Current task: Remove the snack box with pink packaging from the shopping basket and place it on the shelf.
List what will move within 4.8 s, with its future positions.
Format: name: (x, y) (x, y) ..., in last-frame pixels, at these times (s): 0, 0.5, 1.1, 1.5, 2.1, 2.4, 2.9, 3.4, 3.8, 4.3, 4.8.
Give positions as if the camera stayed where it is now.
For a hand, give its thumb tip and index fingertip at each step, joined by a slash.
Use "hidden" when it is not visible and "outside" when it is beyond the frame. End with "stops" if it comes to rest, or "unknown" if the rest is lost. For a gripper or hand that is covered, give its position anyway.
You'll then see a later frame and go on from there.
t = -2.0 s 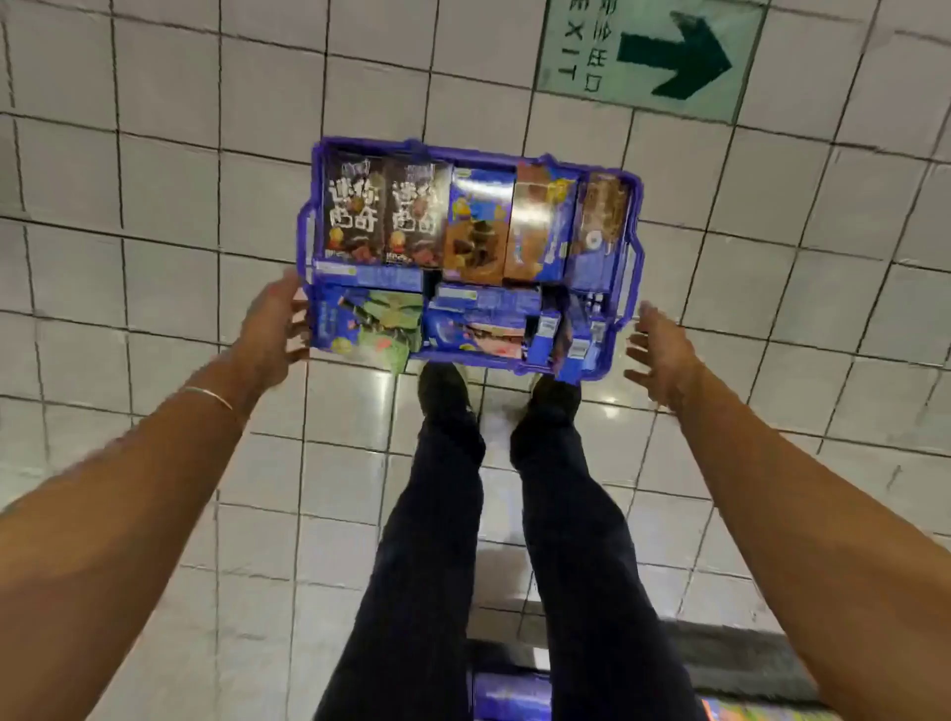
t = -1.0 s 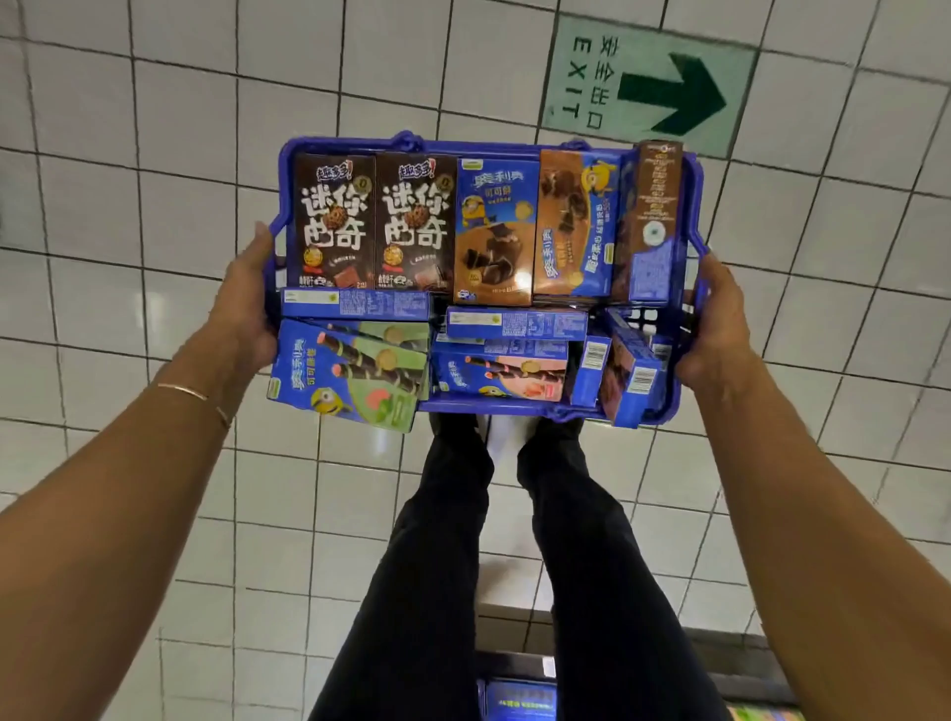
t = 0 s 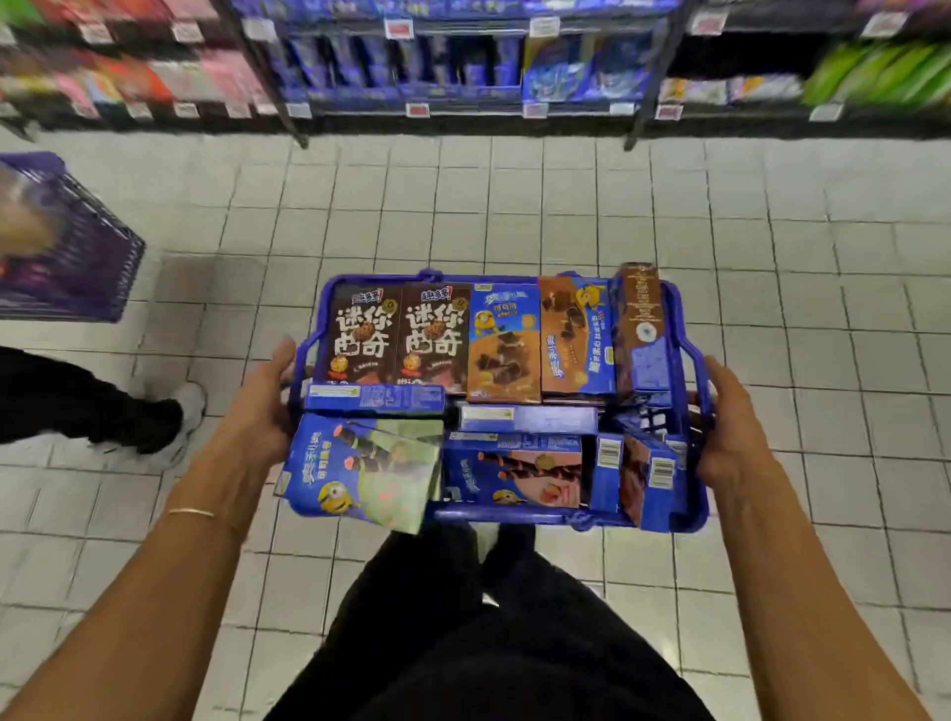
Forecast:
blue shopping basket: (498, 401) (491, 154) (509, 138) (509, 161) (499, 168) stops
pink and blue wafer roll box: (648, 479) (648, 479) (648, 479) (648, 479) (648, 479) (648, 479) (554, 165) (552, 150) (539, 114) (506, 115) (478, 108)
pink and blue wafer roll box: (514, 474) (514, 474) (514, 474) (514, 474) (514, 474) (514, 474) (514, 474) (514, 474) (514, 474) (514, 474) (506, 167)
left hand: (299, 341)/(320, 374) (342, 81)/(358, 117) (420, 81)/(436, 97) (433, 113)/(442, 127) (420, 119)/(413, 139) (460, 113)/(451, 118) (511, 145)/(505, 158) (523, 145)/(521, 155) (524, 113)/(534, 134) (494, 101)/(490, 101) (473, 97)/(473, 96)
right hand: (694, 354)/(669, 387) (643, 71)/(626, 114) (600, 81)/(585, 108) (582, 121)/(571, 141) (574, 120)/(581, 144) (552, 141)/(566, 152) (544, 162)/(558, 155) (546, 141)/(554, 139) (549, 108)/(553, 110) (515, 124)/(517, 123) (518, 155)/(525, 148)

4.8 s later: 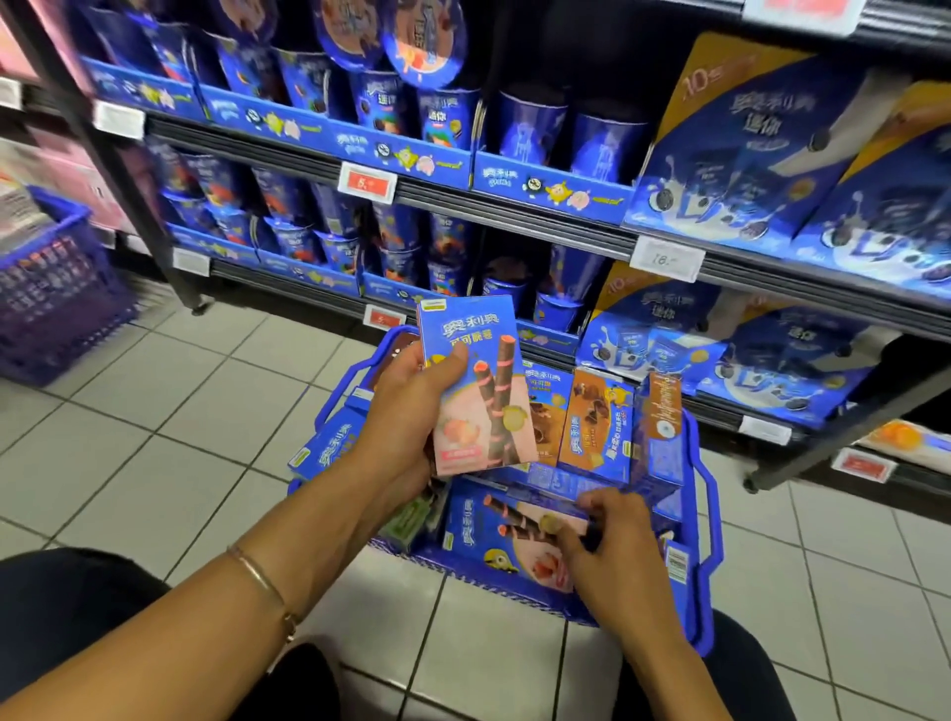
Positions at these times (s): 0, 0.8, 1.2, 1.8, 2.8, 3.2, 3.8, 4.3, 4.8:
pink and blue wafer roll box: (475, 384) (478, 376) (478, 403) (428, 369) hidden hidden hidden hidden hidden
pink and blue wafer roll box: (516, 537) (607, 432) (533, 401) (489, 381) (474, 363) (472, 360) (475, 401) hidden hidden
pink and blue wafer roll box: (553, 483) (553, 483) (553, 483) (553, 483) (560, 477) (616, 412) (545, 384) (539, 383) (525, 367)
left hand: (466, 354)/(471, 349) (417, 310)/(480, 325) (460, 325)/(512, 355) (469, 338)/(481, 353) (453, 315)/(472, 337) (446, 313)/(470, 334) (484, 340)/(509, 357) (524, 341)/(508, 349) (510, 347)/(496, 353)
right hand: (556, 518)/(578, 504) (657, 452)/(651, 451) (579, 435)/(571, 439) (569, 449)/(559, 456) (581, 476)/(600, 452) (664, 415)/(677, 412) (586, 406)/(584, 405) (567, 409)/(547, 391) (546, 482)/(548, 477)

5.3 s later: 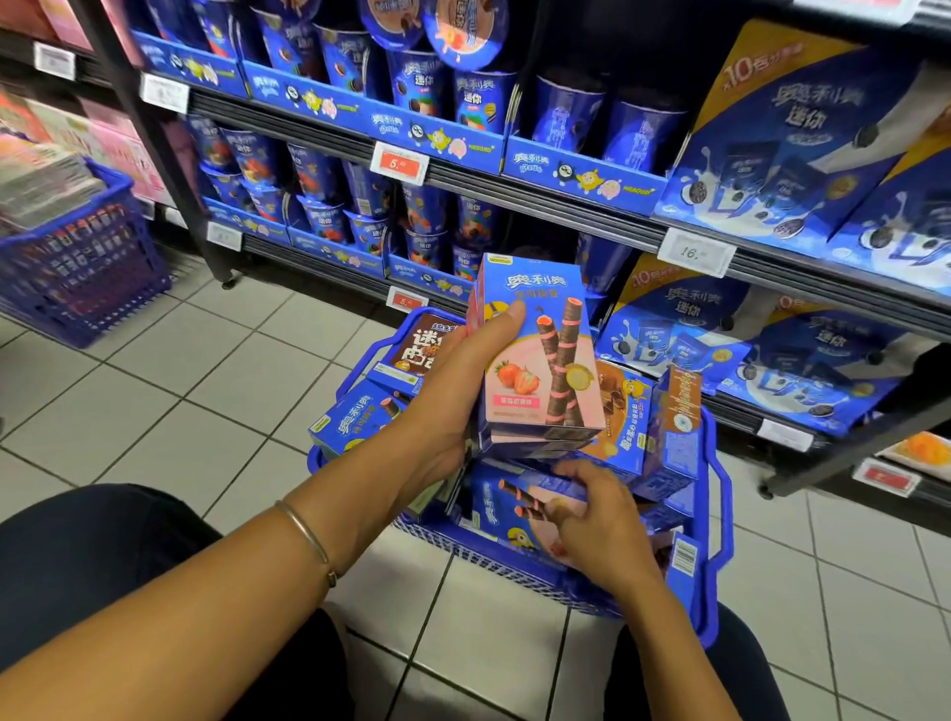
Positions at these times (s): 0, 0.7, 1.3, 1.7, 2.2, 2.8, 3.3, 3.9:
pink and blue wafer roll box: (539, 345) (522, 355) hidden hidden hidden hidden hidden hidden
pink and blue wafer roll box: (528, 510) (609, 324) (565, 362) (547, 346) (543, 115) hidden hidden hidden
left hand: (527, 316)/(522, 333) (525, 328)/(521, 333) (517, 326)/(498, 336) (512, 319)/(492, 324) (463, 48)/(451, 186) unknown
right hand: (552, 503)/(553, 470) (644, 353)/(640, 344) (585, 399)/(559, 376) (562, 387)/(547, 363) (576, 166)/(543, 156) unknown

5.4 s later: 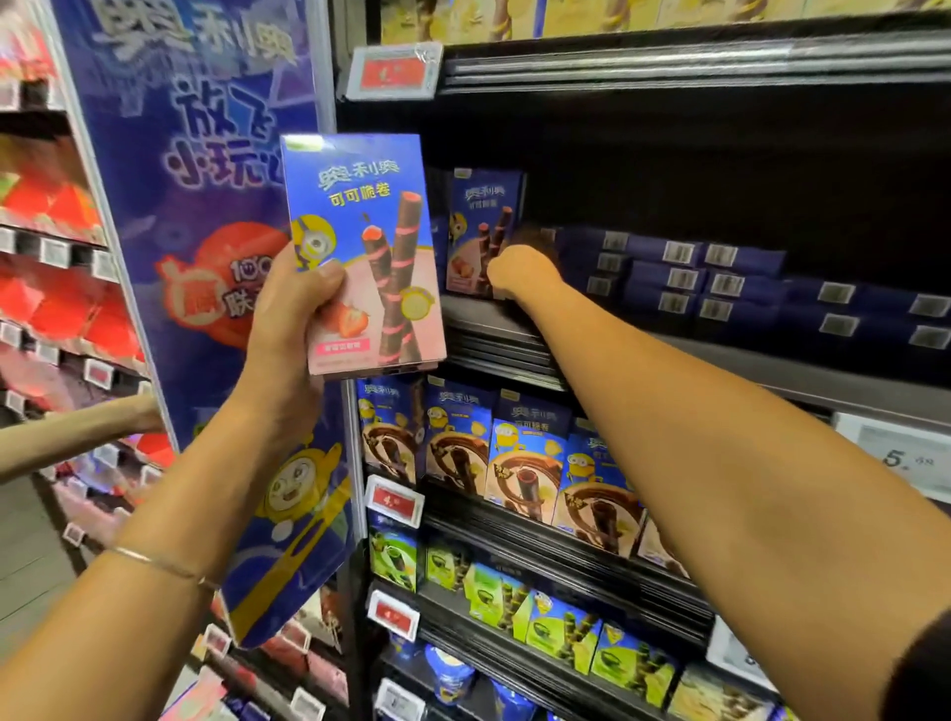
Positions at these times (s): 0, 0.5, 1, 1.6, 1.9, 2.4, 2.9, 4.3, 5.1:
pink and blue wafer roll box: hidden hidden hidden hidden hidden hidden (501, 225) (482, 231) (577, 227)
pink and blue wafer roll box: hidden hidden (397, 247) (423, 211) (427, 215) (448, 224) (517, 224) (628, 251) (631, 250)
pink and blue wafer roll box: hidden (396, 241) (477, 224) (571, 248) (555, 244) stops
right hand: (493, 262)/(502, 256) (517, 196)/(513, 227) (502, 246)/(504, 253) (588, 280)/(596, 287) (575, 277)/(582, 269) (572, 275)/(583, 272) (525, 238)/(547, 240) (650, 273)/(667, 257) (653, 220)/(668, 235)

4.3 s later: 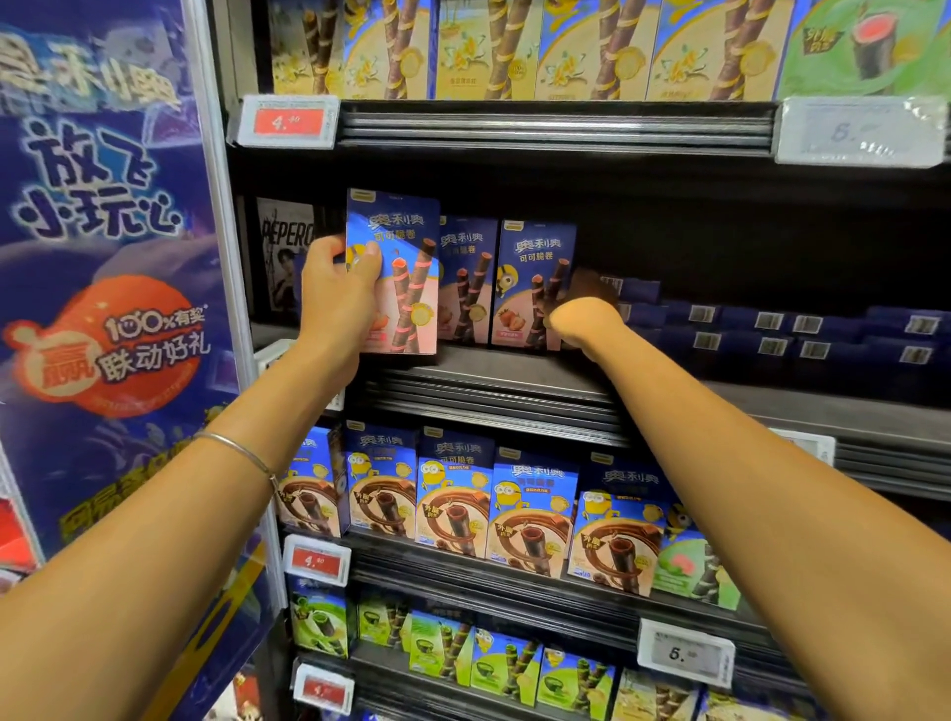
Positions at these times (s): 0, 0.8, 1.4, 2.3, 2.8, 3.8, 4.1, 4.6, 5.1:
pink and blue wafer roll box: (392, 272) (483, 268) (615, 273) (611, 292) (604, 292) (604, 291) (604, 291) (604, 291) hidden
left hand: (364, 245)/(358, 241) (457, 241)/(449, 255) (514, 253)/(479, 248) (493, 297)/(485, 210) (491, 290)/(484, 211) (514, 266)/(474, 184) (547, 225)/(512, 210) outside/(915, 504) outside
right hand: (553, 304)/(566, 290) (549, 260)/(564, 272) (646, 305)/(643, 275) (628, 306)/(641, 290) (622, 306)/(632, 288) (634, 306)/(650, 286) (697, 291)/(700, 286) outside outside

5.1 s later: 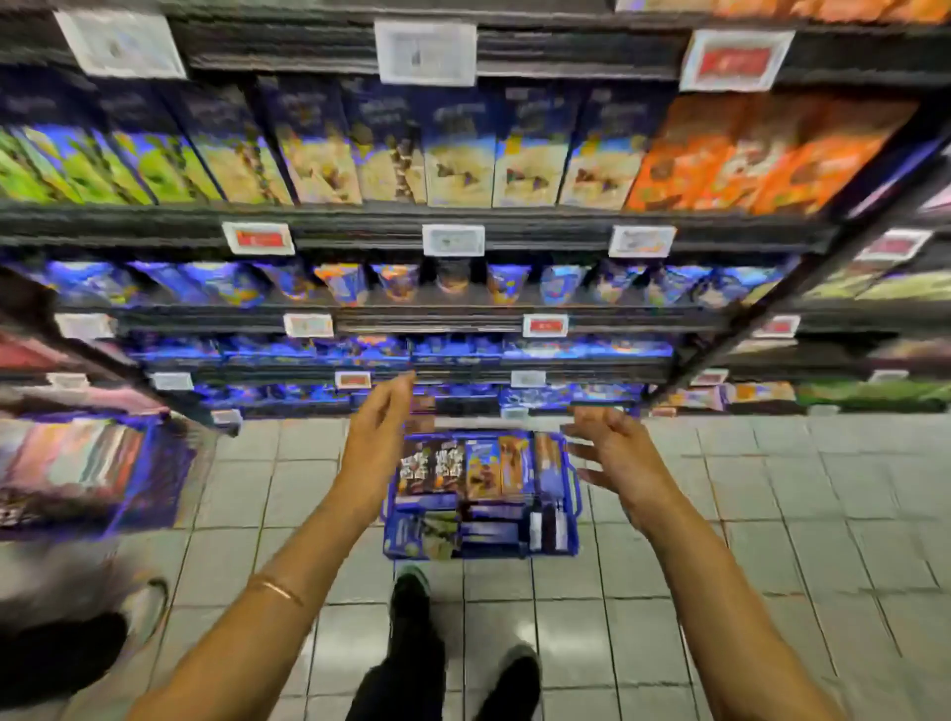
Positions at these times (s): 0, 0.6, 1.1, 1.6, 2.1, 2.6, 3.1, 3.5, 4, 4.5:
pink and blue wafer roll box: (536, 529) (536, 529) (530, 527) (545, 510) (515, 492) (492, 483) (481, 480) (474, 479) (453, 469) hidden
pink and blue wafer roll box: (557, 529) (557, 529) (557, 529) (557, 529) (555, 531) (552, 533) (544, 522) (517, 479) (478, 473) (476, 470)
left hand: (403, 384)/(423, 380) (460, 467)/(474, 479) (480, 468)/(495, 484) (501, 478)/(504, 484) (496, 479)/(501, 472) (481, 464)/(487, 465) (467, 455)/(480, 461) (457, 455)/(474, 457) (477, 465)/(476, 455) (475, 463)/(471, 457)
right hand: (576, 421)/(569, 421) (527, 515)/(531, 514) (527, 524)/(543, 507) (559, 506)/(557, 497) (525, 503)/(521, 483) (550, 517)/(566, 516) (557, 510)/(561, 509) (537, 496)/(538, 493) (497, 493)/(498, 487) (509, 527)/(518, 507)

